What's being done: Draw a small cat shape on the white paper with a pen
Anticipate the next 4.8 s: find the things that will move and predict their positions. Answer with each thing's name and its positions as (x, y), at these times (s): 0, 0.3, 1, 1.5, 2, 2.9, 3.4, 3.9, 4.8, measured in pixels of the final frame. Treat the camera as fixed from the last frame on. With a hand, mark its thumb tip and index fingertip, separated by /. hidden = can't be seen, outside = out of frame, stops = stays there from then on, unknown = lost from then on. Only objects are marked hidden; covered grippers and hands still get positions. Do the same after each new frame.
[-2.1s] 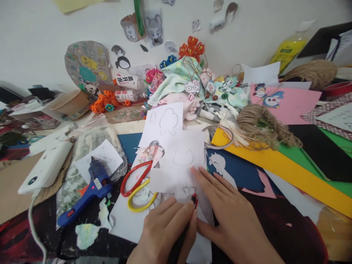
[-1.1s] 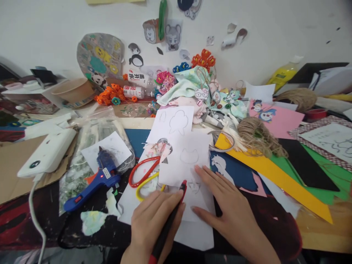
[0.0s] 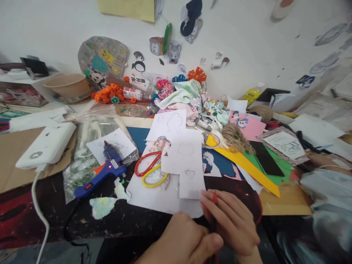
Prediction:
red and black pen: (213, 226) (228, 204) (219, 159) (212, 159) (211, 162) stops
left hand: (224, 244)/outside (194, 194)/(189, 177) (179, 190)/(185, 183) (175, 189)/(181, 180) stops
right hand: (210, 203)/(200, 200) (207, 179)/(201, 177) (192, 152)/(193, 161) (185, 159)/(197, 169) (183, 164)/(193, 172) (184, 162)/(194, 173) stops

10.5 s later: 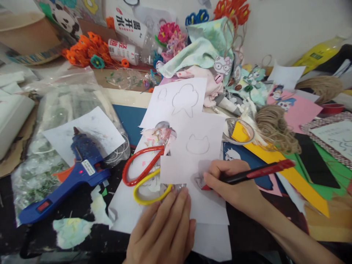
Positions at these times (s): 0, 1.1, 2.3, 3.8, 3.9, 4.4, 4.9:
red and black pen: (249, 175) hidden outside (154, 212) (160, 211) outside (243, 179)
left hand: (187, 215)/(192, 197) (186, 215)/(194, 199) outside (193, 203)/(192, 203) (193, 214)/(191, 221) outside (186, 224)/(194, 215)

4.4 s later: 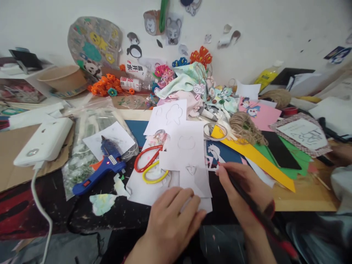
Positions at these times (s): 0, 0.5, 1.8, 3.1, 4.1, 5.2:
red and black pen: (254, 208) (213, 157) (211, 160) (221, 194) (223, 195) (224, 197)
left hand: (206, 214)/(205, 206) (179, 192)/(184, 186) stops
right hand: (215, 169)/(216, 165) (183, 162)/(194, 170) (184, 165)/(197, 171) (191, 164)/(193, 183) (193, 168)/(195, 186) (193, 166)/(195, 185)

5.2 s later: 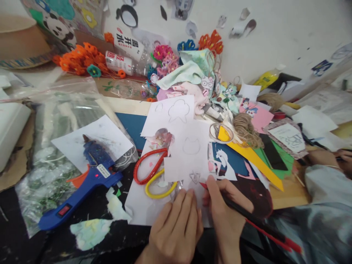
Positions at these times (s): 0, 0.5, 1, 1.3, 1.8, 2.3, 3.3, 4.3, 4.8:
red and black pen: (249, 216) outside (267, 210) (327, 225) outside hidden (285, 193) (246, 170) (238, 167)
white paper with cat sketches: (190, 145) (190, 145) (196, 151) (212, 136) (226, 98) (229, 109) (207, 136) (206, 147) (206, 149)
left hand: (195, 210)/(198, 199) (206, 216)/(206, 205) (213, 253)/(227, 239) (224, 237)/(223, 224) (251, 172)/(235, 160) (246, 180)/(230, 169) (199, 194)/(199, 191) (197, 209)/(202, 195) (196, 208)/(200, 194)
right hand: (207, 176)/(209, 197) (268, 196)/(242, 193) (233, 192)/(241, 193) (281, 175)/(287, 183) unknown

